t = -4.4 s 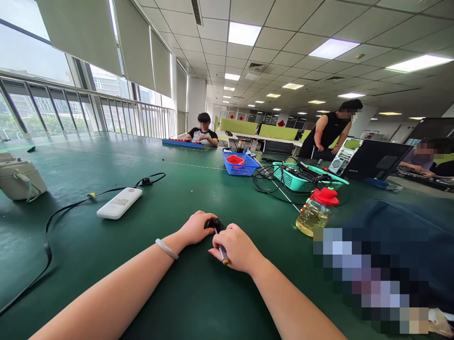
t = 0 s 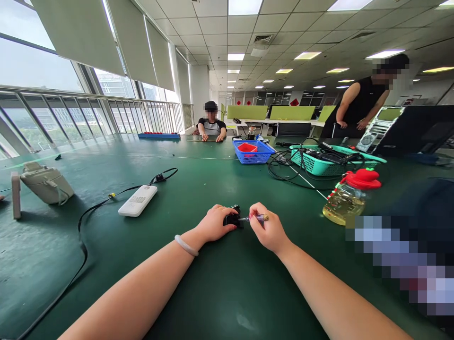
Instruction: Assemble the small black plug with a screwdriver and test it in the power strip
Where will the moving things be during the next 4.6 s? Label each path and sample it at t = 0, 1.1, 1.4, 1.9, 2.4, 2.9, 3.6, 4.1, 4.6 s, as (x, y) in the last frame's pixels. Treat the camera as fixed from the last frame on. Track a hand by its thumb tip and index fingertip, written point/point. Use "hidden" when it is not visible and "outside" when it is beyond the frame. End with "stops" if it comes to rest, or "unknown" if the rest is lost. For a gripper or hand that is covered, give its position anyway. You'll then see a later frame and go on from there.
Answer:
slim screwdriver: (253, 218) (256, 218) (248, 230) (248, 219) (255, 217) (265, 206) (256, 209) (276, 206) (273, 207)
small black plug: (233, 217) (235, 217) (234, 217) (234, 216) (235, 217) (235, 213) (237, 217) (242, 223) (230, 237)
left hand: (234, 227)/(237, 214) (236, 229)/(238, 214) (237, 230)/(238, 214) (237, 229)/(238, 214) (237, 227)/(239, 215) (232, 215)/(238, 203) (232, 216)/(233, 207) (248, 229)/(249, 216) (235, 243)/(237, 237)
right hand: (252, 215)/(253, 218) (253, 214)/(253, 222) (245, 230)/(245, 236) (251, 212)/(248, 219) (253, 213)/(251, 220) (270, 199)/(265, 205) (257, 204)/(254, 208) (283, 199)/(280, 204) (281, 198)/(278, 205)

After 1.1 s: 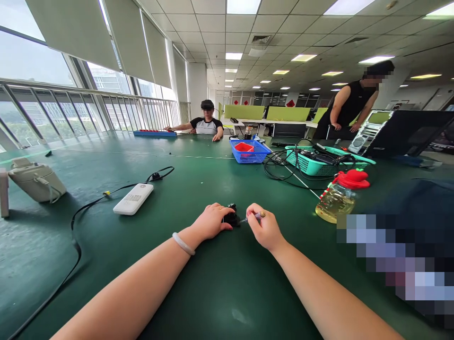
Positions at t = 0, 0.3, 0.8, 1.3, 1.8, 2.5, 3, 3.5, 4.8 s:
slim screwdriver: (253, 217) (245, 228) (245, 217) (251, 216) (262, 205) (252, 208) (272, 206) stops
small black plug: (232, 216) (231, 216) (231, 216) (233, 216) (232, 212) (234, 215) (239, 222) (228, 236) (121, 228)
left hand: (233, 228)/(235, 213) (235, 228)/(235, 213) (234, 228)/(235, 213) (234, 226)/(236, 214) (229, 214)/(236, 202) (229, 215)/(231, 206) (245, 227)/(246, 215) (232, 242)/(235, 235) (116, 224)/(125, 215)
right hand: (250, 213)/(250, 221) (242, 228)/(242, 234) (248, 211)/(245, 218) (250, 212)/(248, 218) (266, 198)/(261, 204) (254, 203)/(251, 207) (279, 198)/(276, 203) (277, 198)/(275, 205) (276, 196)/(273, 204)

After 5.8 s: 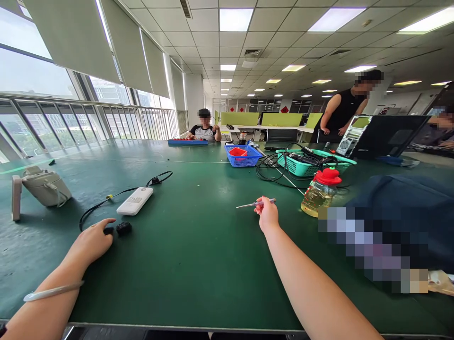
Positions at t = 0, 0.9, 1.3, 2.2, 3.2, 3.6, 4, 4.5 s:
slim screwdriver: (256, 204) (255, 204) (255, 204) (259, 209) (245, 219) (240, 230) (236, 241) (246, 222)
small black plug: (124, 229) (126, 224) (127, 224) (221, 217) (231, 216) stops
left hand: (110, 232)/(114, 220) (129, 223)/(133, 207) (131, 225)/(135, 207) (220, 219)/(228, 202) (231, 220)/(230, 212) stops
right hand: (261, 194)/(259, 201) (260, 194)/(259, 201) (260, 195)/(258, 202) (265, 188)/(262, 202) (237, 215)/(239, 224) (231, 227)/(236, 234) (224, 238)/(236, 242) (235, 216)/(241, 229)

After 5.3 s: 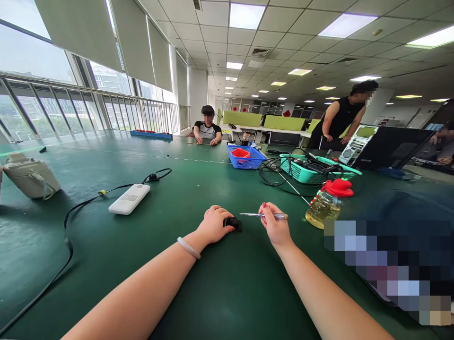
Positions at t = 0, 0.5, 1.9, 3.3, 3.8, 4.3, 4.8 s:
small black plug: (233, 224) (235, 228) (236, 231) (236, 232) (236, 232) (236, 234) (232, 224)
left hand: (233, 228)/(234, 219) (237, 237)/(237, 226) (238, 239)/(239, 227) (238, 239)/(239, 228) (237, 239)/(240, 228) (239, 241)/(242, 230) (234, 229)/(234, 220)
right hand: (262, 203)/(260, 216) (263, 208)/(265, 218) (264, 208)/(266, 220) (256, 201)/(260, 215) (256, 206)/(257, 205) (258, 205)/(263, 203) (259, 203)/(263, 205)

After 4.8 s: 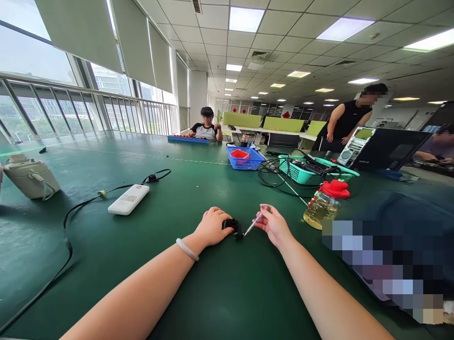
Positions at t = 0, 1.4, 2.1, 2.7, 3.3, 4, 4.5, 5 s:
slim screwdriver: (257, 220) (255, 211) (242, 220) (234, 225) (245, 215) (265, 219) stops
small black plug: (231, 225) (230, 223) (228, 222) (226, 221) (228, 222) (229, 221) (231, 225) (230, 237)
left hand: (232, 229)/(233, 221) (230, 229)/(233, 216) (230, 230)/(232, 217) (230, 228)/(231, 217) (230, 228)/(232, 217) (218, 214)/(224, 209) (235, 227)/(239, 217) (241, 248)/(234, 242)
right hand: (258, 204)/(262, 206) (256, 206)/(259, 203) (244, 221)/(240, 216) (236, 227)/(229, 229) (246, 214)/(243, 213) (269, 200)/(268, 202) stops

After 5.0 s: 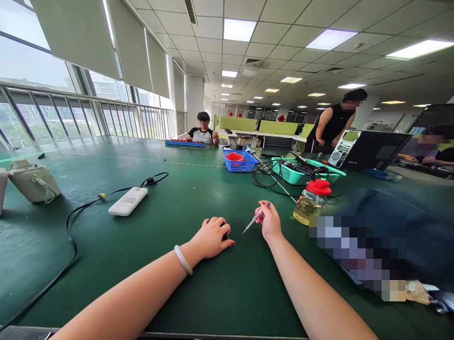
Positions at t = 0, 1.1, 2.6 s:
small black plug: (225, 234) (123, 221) (126, 222)
small black plug insert with metal contacts: hidden (116, 231) (121, 213)
left hand: (235, 244)/(228, 238) (118, 234)/(122, 228) (123, 211)/(122, 205)

